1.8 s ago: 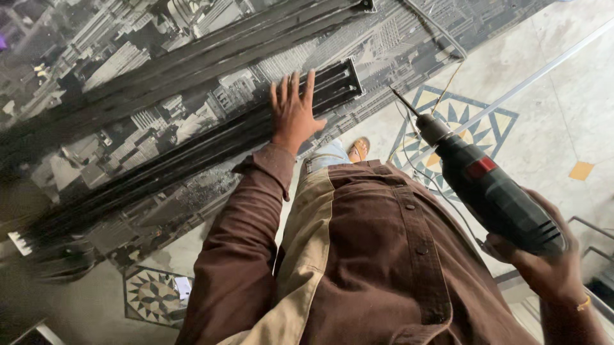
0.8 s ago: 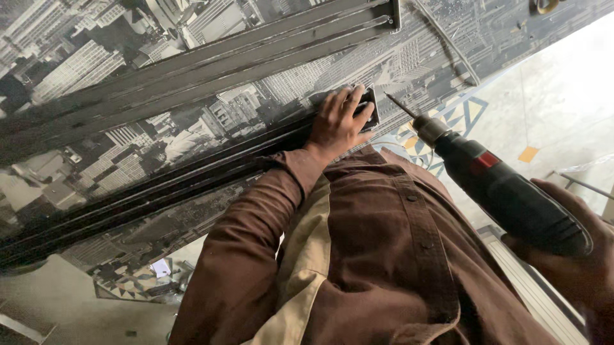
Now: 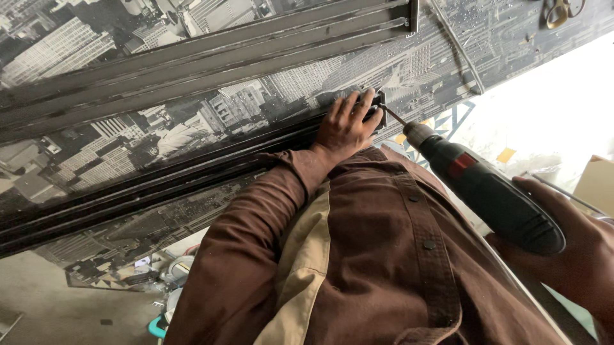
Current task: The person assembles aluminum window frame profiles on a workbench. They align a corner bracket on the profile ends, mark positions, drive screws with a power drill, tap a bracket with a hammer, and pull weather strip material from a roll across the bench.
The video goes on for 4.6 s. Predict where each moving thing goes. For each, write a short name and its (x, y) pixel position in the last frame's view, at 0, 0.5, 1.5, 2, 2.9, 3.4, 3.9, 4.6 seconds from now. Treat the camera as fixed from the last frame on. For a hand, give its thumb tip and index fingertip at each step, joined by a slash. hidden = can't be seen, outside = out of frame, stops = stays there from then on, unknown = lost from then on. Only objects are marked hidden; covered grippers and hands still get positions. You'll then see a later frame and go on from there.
power drill: (482, 188) (459, 173) (439, 172) (428, 152) (426, 125) (465, 143) outside outside
left hand: (370, 133)/(378, 109) (372, 126)/(378, 111) (376, 123)/(379, 112) (377, 125)/(377, 114) (380, 126)/(379, 117) (375, 122)/(377, 112) (370, 135)/(374, 93) (307, 144)/(287, 142)
right hand: (493, 245)/(519, 182) (491, 238)/(515, 177) (490, 240)/(509, 174) (501, 248)/(493, 184) (497, 223)/(479, 173) (533, 219)/(540, 167) outside/(602, 51) outside

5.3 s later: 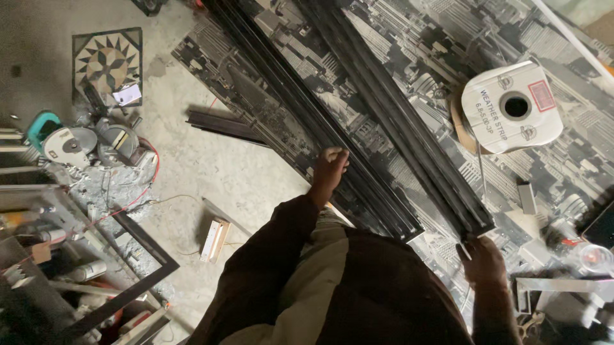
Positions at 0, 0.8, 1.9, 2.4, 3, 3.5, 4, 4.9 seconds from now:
dark gray aluminum frame profile: (376, 88) (342, 91) (311, 91) (338, 87) (368, 88) (357, 83) (386, 118) (399, 148)
gray weather strip length: (483, 187) (483, 187) (483, 187) (483, 187) (483, 187) (492, 226) (601, 281) (501, 257)
left hand: (345, 149)/(342, 147) (346, 87)/(358, 85) (328, 105)/(326, 98) (357, 90)/(327, 85) (368, 119)/(377, 88) (354, 130)/(376, 113) (377, 161)/(401, 144) (336, 188)/(373, 170)
right hand: (461, 243)/(466, 237) (475, 279)/(499, 258) (432, 259)/(438, 224) (471, 269)/(446, 245) (442, 234)/(441, 228) (455, 263)/(458, 264) (579, 327)/(577, 321) (498, 298)/(516, 293)

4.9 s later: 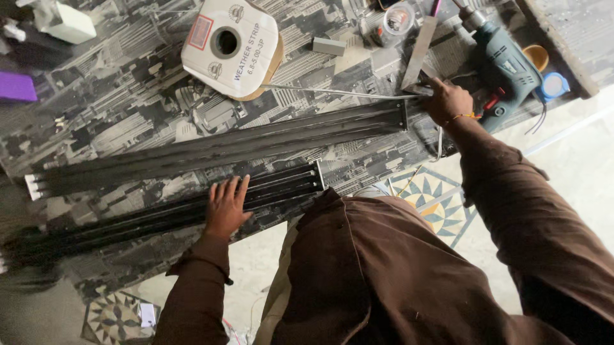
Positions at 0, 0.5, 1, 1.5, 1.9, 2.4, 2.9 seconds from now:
black aluminum frame profile: (168, 215) (206, 207) (247, 193) (245, 193) (242, 206) stops
gray weather strip length: (369, 95) (381, 77) (341, 93) stops
left hand: (254, 213)/(247, 175) (296, 202)/(295, 162) (331, 184)/(317, 155) (250, 177)/(230, 166) (247, 188)/(232, 179) (243, 191)/(230, 183) (241, 190)/(232, 191)
right hand: (425, 100)/(427, 80) (434, 81)/(444, 59) (406, 153)/(426, 120) (401, 166)/(402, 129) (396, 155)/(395, 118) (394, 161)/(392, 119) (406, 156)/(403, 122)

